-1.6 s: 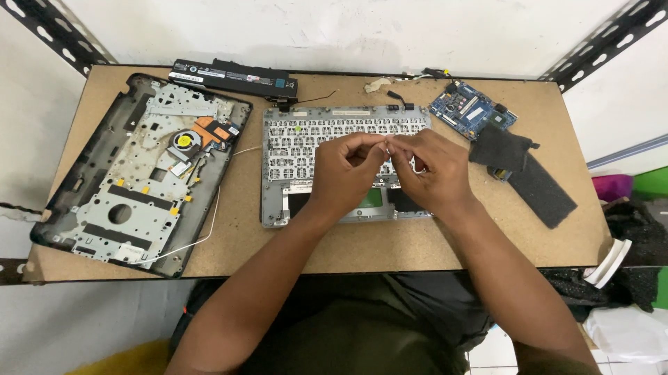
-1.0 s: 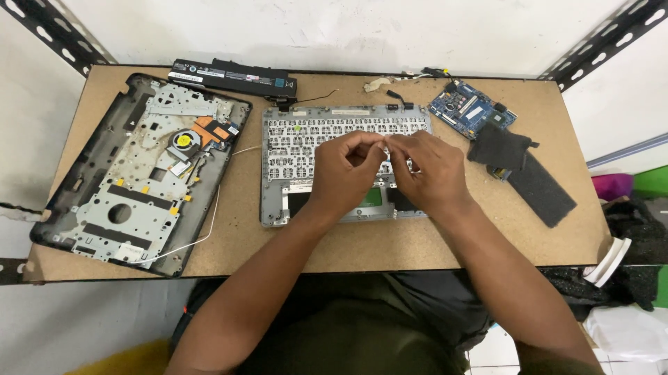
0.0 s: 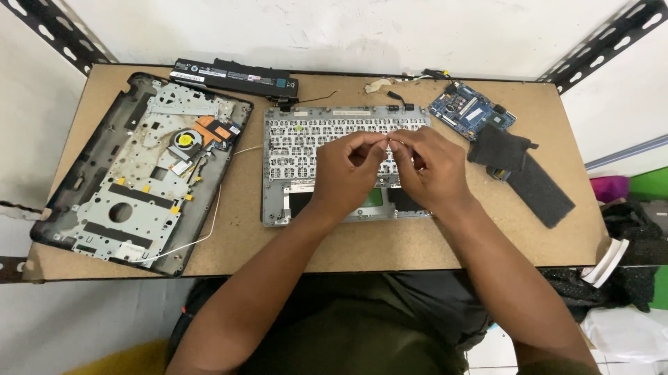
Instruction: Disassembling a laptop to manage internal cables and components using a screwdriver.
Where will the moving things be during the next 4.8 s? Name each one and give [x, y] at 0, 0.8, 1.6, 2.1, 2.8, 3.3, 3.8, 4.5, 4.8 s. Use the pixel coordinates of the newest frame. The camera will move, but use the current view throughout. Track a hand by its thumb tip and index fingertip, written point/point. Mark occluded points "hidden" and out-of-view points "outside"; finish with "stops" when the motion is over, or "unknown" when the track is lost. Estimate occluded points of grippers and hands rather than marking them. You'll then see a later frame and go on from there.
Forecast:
orange and black screwdriver: [419, 162] [418, 162] [414, 165] [420, 161] [460, 145] [452, 142] stops
tiny screw: [387, 138] [390, 138] [388, 141] hidden hidden hidden [401, 167] [404, 164] [406, 163]
left hand: [382, 143]/[390, 138] [383, 143]/[392, 140] [383, 142]/[391, 144] [386, 142]/[393, 144] [378, 155]/[384, 157] [384, 158]/[391, 161] [393, 167]/[401, 169] [394, 165]/[406, 165] [405, 164]/[410, 169]
right hand: [392, 139]/[386, 136] [399, 137]/[393, 136] [391, 143]/[385, 140] [400, 137]/[394, 137] [462, 127]/[478, 112] [482, 117]/[495, 105] [501, 113]/[487, 107] [509, 110]/[493, 107] [506, 109]/[495, 111]

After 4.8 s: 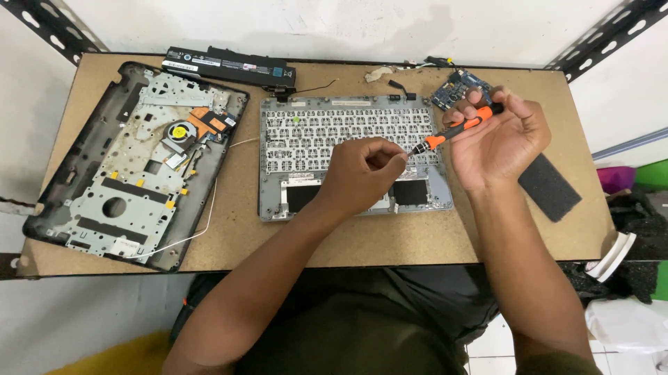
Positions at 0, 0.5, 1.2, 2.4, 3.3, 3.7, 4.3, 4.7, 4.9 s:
orange and black screwdriver: [453, 130] [455, 130] [457, 128] [439, 114] [440, 115] [438, 122] [404, 143] stops
tiny screw: [406, 156] [406, 156] [405, 153] [385, 122] [386, 124] [377, 151] hidden hidden hidden
left hand: [404, 157]/[410, 162] [408, 160]/[407, 164] [405, 155]/[408, 158] [380, 125]/[384, 118] [383, 126]/[384, 120] [369, 118]/[379, 120] [367, 116]/[387, 129] stops
right hand: [511, 98]/[499, 101] [516, 97]/[503, 102] [522, 99]/[504, 102] [451, 106]/[480, 100] [449, 107]/[477, 91] [440, 113]/[473, 82] [397, 140]/[415, 106] [393, 142]/[406, 112] [394, 140]/[406, 111]

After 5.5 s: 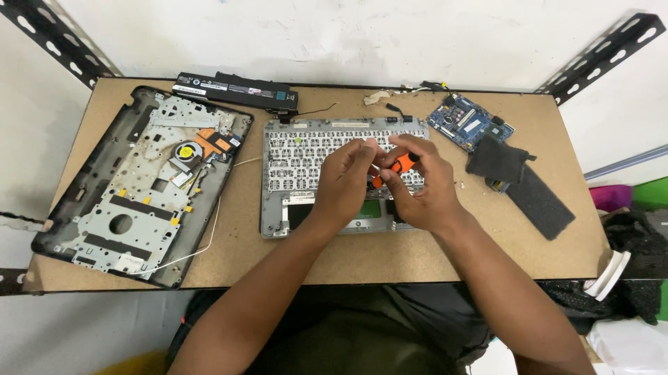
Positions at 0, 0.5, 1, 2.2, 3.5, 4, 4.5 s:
orange and black screwdriver: [394, 170] [391, 161] hidden [378, 166] [388, 164] stops
left hand: [373, 141]/[390, 158] [399, 164]/[391, 141] [408, 149]/[419, 143] [389, 140]/[406, 148] [398, 140]/[416, 143] [400, 139]/[417, 132] [396, 138]/[413, 132]
right hand: [384, 168]/[394, 137] [388, 172]/[407, 116] [374, 177]/[374, 166] [369, 169]/[369, 160] [373, 170]/[387, 150] [385, 170]/[387, 148] [391, 166]/[385, 157]

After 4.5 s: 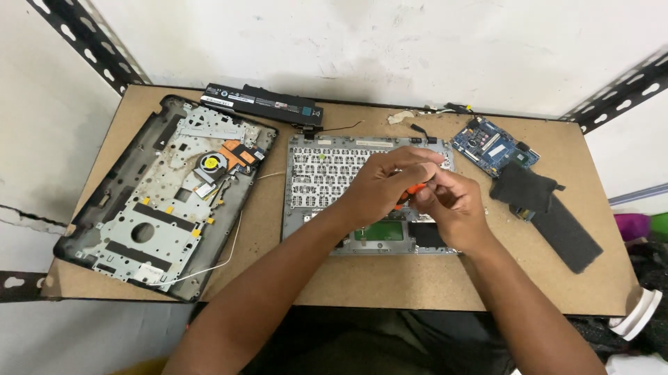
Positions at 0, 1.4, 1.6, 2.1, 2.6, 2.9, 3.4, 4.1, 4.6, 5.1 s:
left hand: [427, 164]/[444, 159] [429, 169]/[446, 163] [432, 166]/[448, 162] [430, 167]/[448, 159] [429, 165]/[444, 161] [431, 167]/[445, 156] [431, 166]/[447, 161] [430, 167]/[443, 165] [423, 171]/[443, 188] [426, 174]/[433, 195]
right hand: [419, 191]/[412, 182] [423, 190]/[417, 186] [413, 197]/[422, 169] [415, 189]/[411, 177] [411, 191]/[411, 183] [413, 192]/[414, 193] [414, 188]/[412, 192] [409, 188]/[408, 189] [405, 190]/[404, 198] [404, 189]/[415, 202]

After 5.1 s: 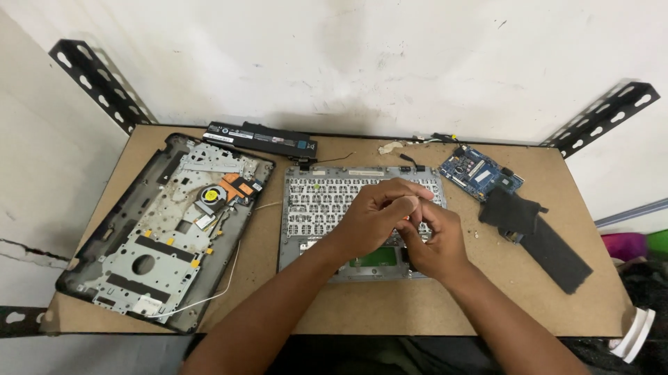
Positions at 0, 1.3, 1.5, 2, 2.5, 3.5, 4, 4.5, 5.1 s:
left hand: [412, 202]/[420, 221] [407, 194]/[423, 211] [407, 189]/[426, 206] [413, 199]/[420, 220] [417, 197]/[422, 216] [420, 200]/[427, 216] [422, 199]/[431, 213] [420, 200]/[429, 208] [417, 200]/[426, 203]
right hand: [393, 216]/[404, 228] [394, 211]/[389, 222] [405, 210]/[392, 227] [392, 219]/[393, 230] [392, 210]/[398, 216] [391, 215]/[389, 208] [395, 215]/[390, 201] [393, 214]/[387, 196] [391, 213]/[391, 202]

